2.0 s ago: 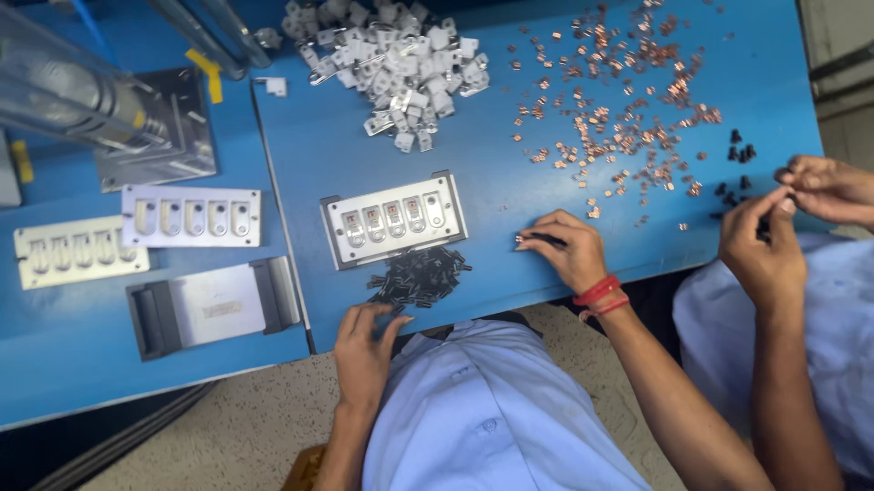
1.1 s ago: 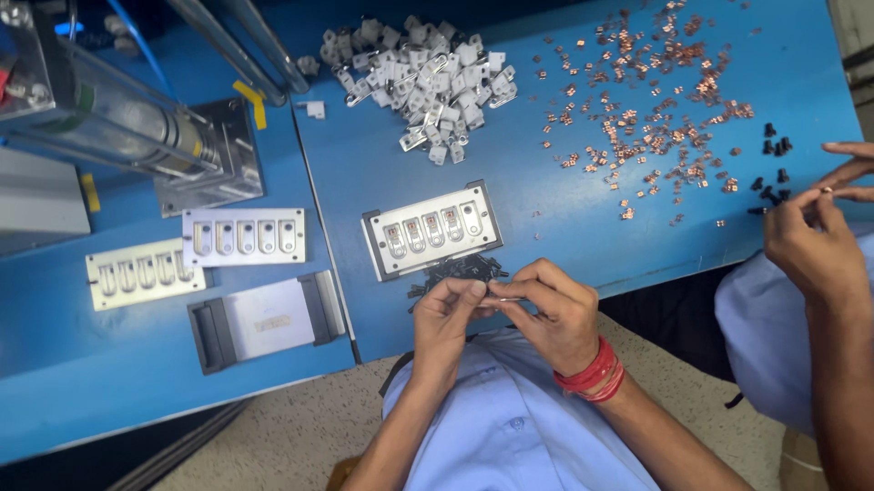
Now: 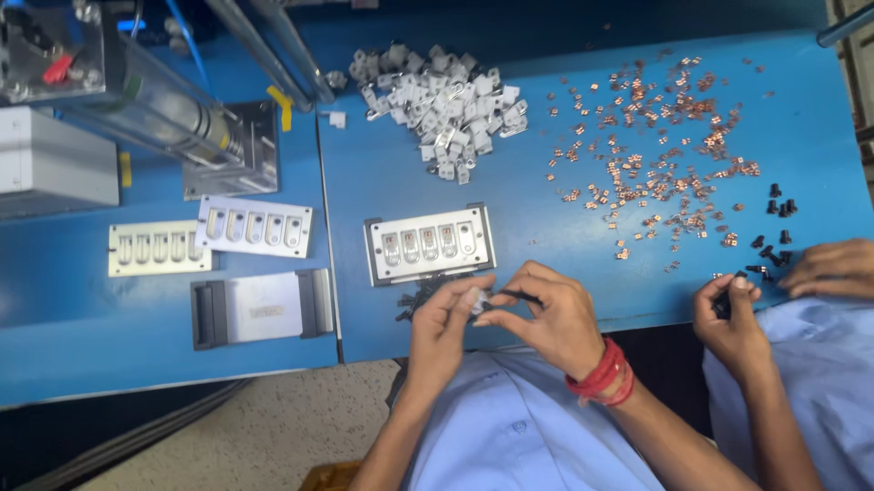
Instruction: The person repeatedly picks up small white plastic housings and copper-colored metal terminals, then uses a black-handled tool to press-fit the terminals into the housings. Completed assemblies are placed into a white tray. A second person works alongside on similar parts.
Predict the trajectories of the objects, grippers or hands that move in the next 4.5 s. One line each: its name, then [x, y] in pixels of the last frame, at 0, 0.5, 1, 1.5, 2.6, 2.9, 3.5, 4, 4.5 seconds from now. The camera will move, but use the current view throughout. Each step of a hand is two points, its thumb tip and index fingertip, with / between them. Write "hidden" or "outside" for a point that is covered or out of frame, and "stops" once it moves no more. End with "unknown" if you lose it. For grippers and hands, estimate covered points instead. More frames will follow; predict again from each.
black tweezers: [519, 296] [505, 334] [502, 336] [475, 232] [472, 307] [506, 336] [585, 306] [554, 258] [535, 264]
five-slot metal jig plate: [429, 243] [429, 243] [429, 243] [418, 246] [256, 300] stops
five-slot metal jig plate: [254, 226] [254, 226] [254, 226] [254, 226] [254, 226] [251, 228] [444, 223] [442, 231] [442, 231]
white plastic housing: [477, 300] [450, 322] [452, 317] [457, 239] [292, 295] stops
left hand: [471, 292]/[486, 277] [462, 328]/[465, 302] [464, 332]/[466, 294] [417, 285]/[414, 274] [257, 291]/[247, 267] [257, 258]/[291, 198] [447, 264]/[476, 187] [502, 294]/[500, 282] [500, 253]/[505, 252]
right hand: [488, 319]/[501, 299] [514, 343]/[509, 335] [511, 336]/[496, 323] [452, 251]/[462, 215] [450, 308]/[454, 290] [484, 329]/[492, 311] [563, 300]/[569, 288] [534, 263]/[544, 257] [525, 268]/[533, 244]

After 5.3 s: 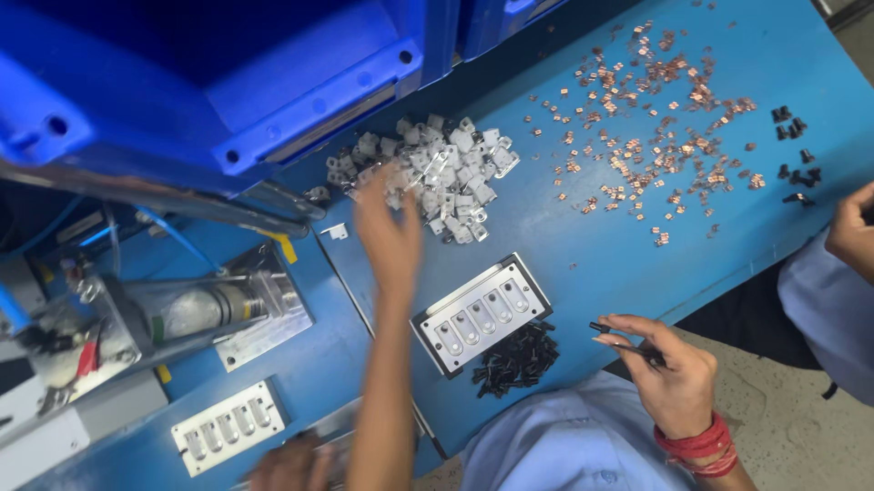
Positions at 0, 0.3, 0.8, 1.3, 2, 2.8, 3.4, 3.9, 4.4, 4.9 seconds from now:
black tweezers: [635, 348] [633, 347] [655, 338] [645, 343] [628, 364] [647, 336] [596, 258] [623, 332] [586, 357] [620, 351]
white plastic housing: [336, 232] [336, 232] [359, 223] [485, 305] [570, 354] [446, 324] [460, 322] stops
left hand: [408, 201]/[395, 178] [403, 162]/[379, 150] [388, 230]/[377, 209] [492, 311]/[491, 280] [584, 354]/[574, 328] [459, 327]/[433, 308] [457, 348]/[439, 338] [479, 378]/[464, 361] [536, 363]/[524, 336] [572, 347]/[569, 324]
right hand: [611, 342]/[614, 314] [607, 346]/[604, 317] [633, 348]/[626, 328] [612, 365]/[610, 342] [657, 375]/[657, 370] [650, 339]/[644, 326] [573, 269]/[582, 252] [604, 348]/[595, 333] [567, 373]/[559, 352] [597, 355]/[591, 337]

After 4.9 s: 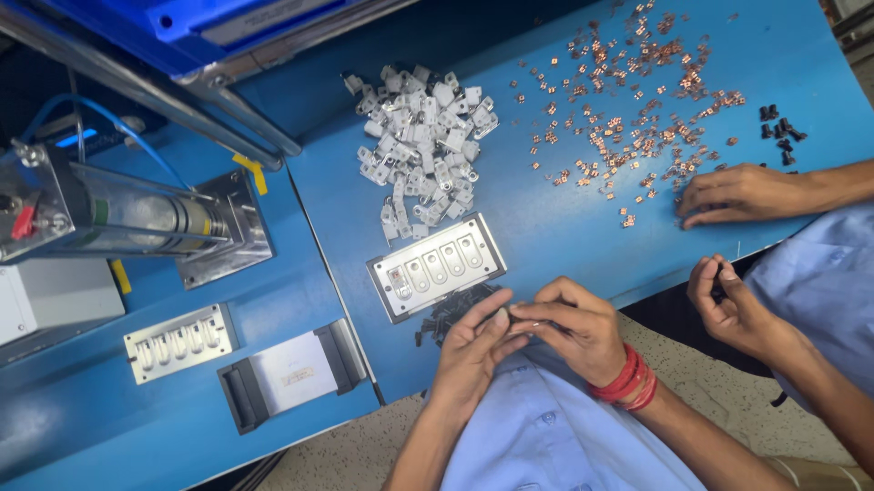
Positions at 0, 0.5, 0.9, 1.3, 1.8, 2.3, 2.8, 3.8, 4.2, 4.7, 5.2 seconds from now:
black tweezers: [544, 322] [583, 291] [584, 295] [559, 298] [530, 327] [564, 310] [636, 271] [560, 303] [574, 297] [597, 302] [555, 290]
white plastic housing: hidden hidden [485, 259] [500, 306] [487, 310] [404, 264] [408, 269] stops
white plastic housing: hidden hidden hidden hidden hidden hidden hidden hidden hidden [527, 265] [500, 317]
left hand: [502, 315]/[508, 294] [472, 239]/[458, 230] [498, 268]/[484, 254] [514, 309]/[509, 285] [496, 317]/[498, 286] [417, 271]/[400, 251] [504, 293]/[500, 277] [528, 298]/[528, 293] [454, 206]/[458, 184] [513, 267]/[521, 245] [529, 318]/[521, 297]
right hand: [522, 324]/[516, 304] [555, 295]/[563, 273] [549, 310]/[550, 287] [542, 305]/[538, 292] [531, 352]/[530, 334] [561, 316]/[566, 303] [613, 268]/[615, 259] [542, 306]/[541, 287] [540, 313]/[544, 293] [557, 318]/[566, 299] [543, 299]/[535, 296]

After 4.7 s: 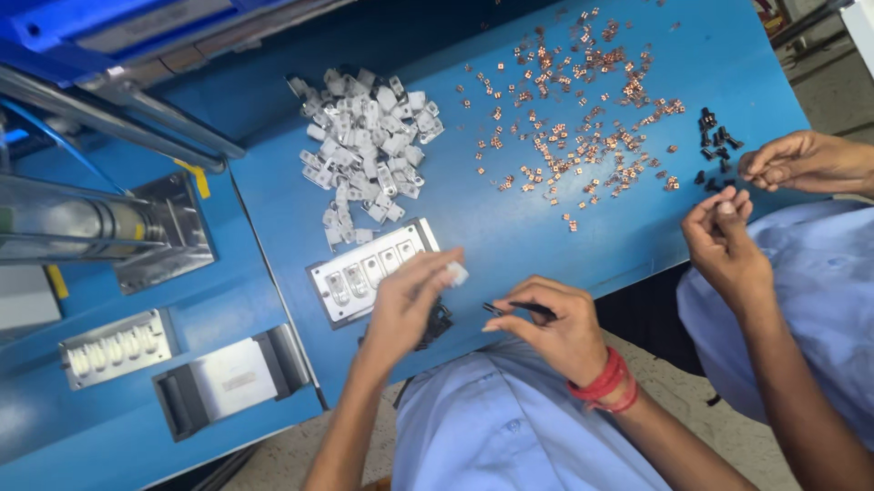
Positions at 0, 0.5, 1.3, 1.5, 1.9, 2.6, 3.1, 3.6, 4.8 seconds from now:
black tweezers: [530, 308] [494, 296] [462, 333] [480, 315] [577, 235] [486, 327] [509, 310] [526, 314] [500, 314]
white plastic housing: [455, 274] [443, 323] [353, 288] [349, 279] [363, 272] stops
white plastic housing: hidden hidden hidden hidden hidden hidden hidden [419, 280] [430, 316]
left hand: [448, 275]/[458, 253] [470, 324]/[463, 303] [377, 291]/[361, 270] [371, 281]/[342, 259] [352, 336]/[337, 330] [445, 331]/[445, 302] [378, 239]/[376, 229] [406, 284]/[395, 283] [434, 319]/[430, 294]
right hand: [492, 324]/[501, 306] [483, 305]/[476, 302] [460, 345]/[460, 329] [477, 319]/[479, 308] [550, 235]/[574, 231] [458, 340]/[460, 322] [480, 321]/[482, 310] [489, 332]/[499, 318] [466, 333]/[468, 315]

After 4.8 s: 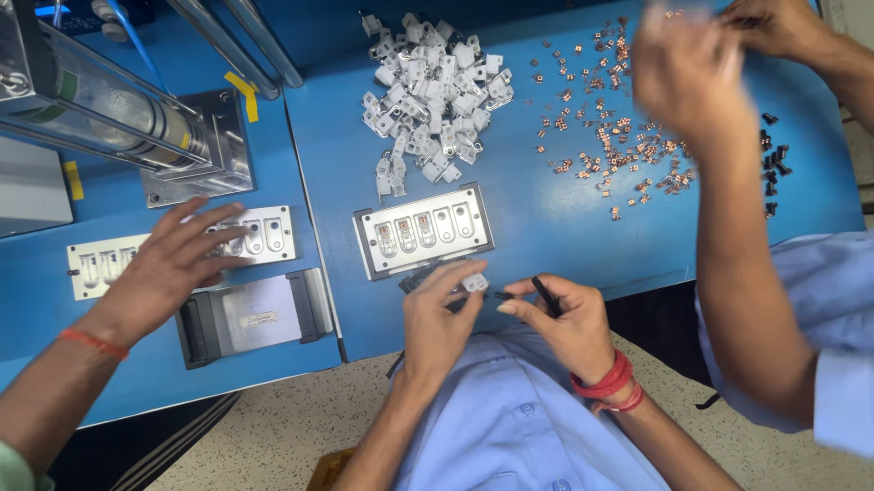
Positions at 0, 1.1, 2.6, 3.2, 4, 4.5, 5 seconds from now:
black tweezers: [545, 296] [529, 313] [627, 286] [598, 277] [544, 307] [567, 298] [558, 296]
white plastic housing: [474, 284] [476, 297] [461, 220] stops
white plastic housing: hidden hidden hidden hidden hidden [426, 206] [520, 283]
left hand: [480, 287]/[484, 260] [491, 304]/[494, 280] [473, 299]/[472, 281] [476, 289]/[484, 281] [429, 228]/[430, 226] [419, 221]/[421, 190] [517, 309]/[534, 268]
right hand: [506, 308]/[511, 291] [529, 324]/[530, 313] [603, 281]/[607, 278] [572, 264]/[588, 272] [524, 311]/[522, 298] [535, 304]/[537, 289] [527, 298]/[535, 283]

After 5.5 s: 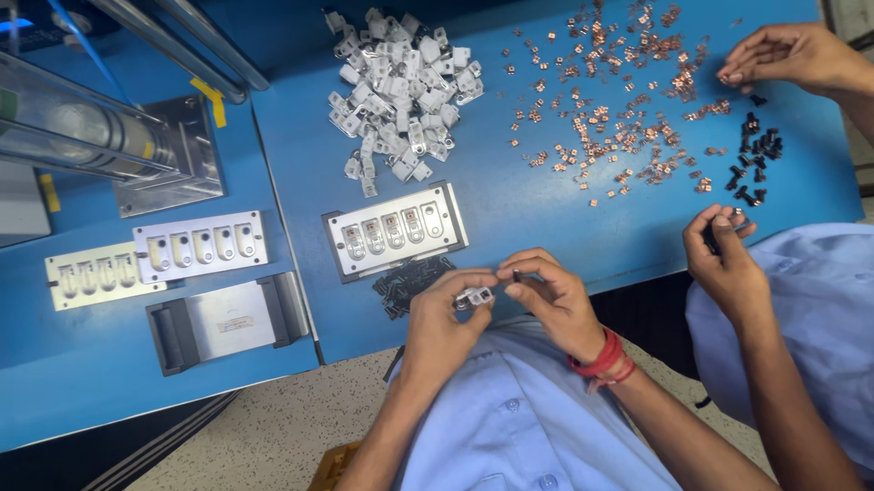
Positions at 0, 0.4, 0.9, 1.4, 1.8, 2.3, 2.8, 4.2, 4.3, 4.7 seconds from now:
black tweezers: [526, 280] [510, 315] [522, 295] [564, 299] [520, 292] [479, 302] [503, 300] [628, 231] [619, 213] [542, 288]
five-slot metal jig plate: [393, 229] [393, 229] [393, 229] [388, 230] [244, 310] [202, 343] [238, 327] stops
white plastic housing: [355, 241] [355, 241] [355, 241] [350, 241] [188, 321] [156, 354] [198, 338] stops
white plastic housing: [374, 236] [374, 236] [372, 236] [369, 236] [216, 315] [180, 348] [218, 332] stops
white plastic housing: [393, 230] [393, 230] [391, 230] [388, 230] [242, 308] [204, 342] [238, 327] stops
white plastic housing: [412, 225] [412, 225] [410, 225] [409, 225] [268, 301] [227, 337] [257, 322] stops
white plastic housing: [474, 296] [459, 294] [424, 221] [428, 219] [291, 295] [247, 331] [277, 318] stops
left hand: [488, 304]/[492, 279] [473, 301]/[480, 275] [441, 226]/[425, 203] [392, 259]/[397, 252] [259, 322]/[259, 304] [220, 349]/[229, 338] [251, 347]/[279, 360] [433, 288]/[413, 264] [430, 281]/[420, 261] [433, 277]/[439, 259]
right hand: [506, 291]/[503, 277] [516, 330]/[521, 317] [527, 302]/[528, 290] [560, 302]/[560, 286] [528, 296]/[528, 286] [485, 307]/[483, 290] [504, 305]/[502, 290] [605, 221]/[620, 214] [595, 208]/[610, 204] [517, 297]/[520, 288]

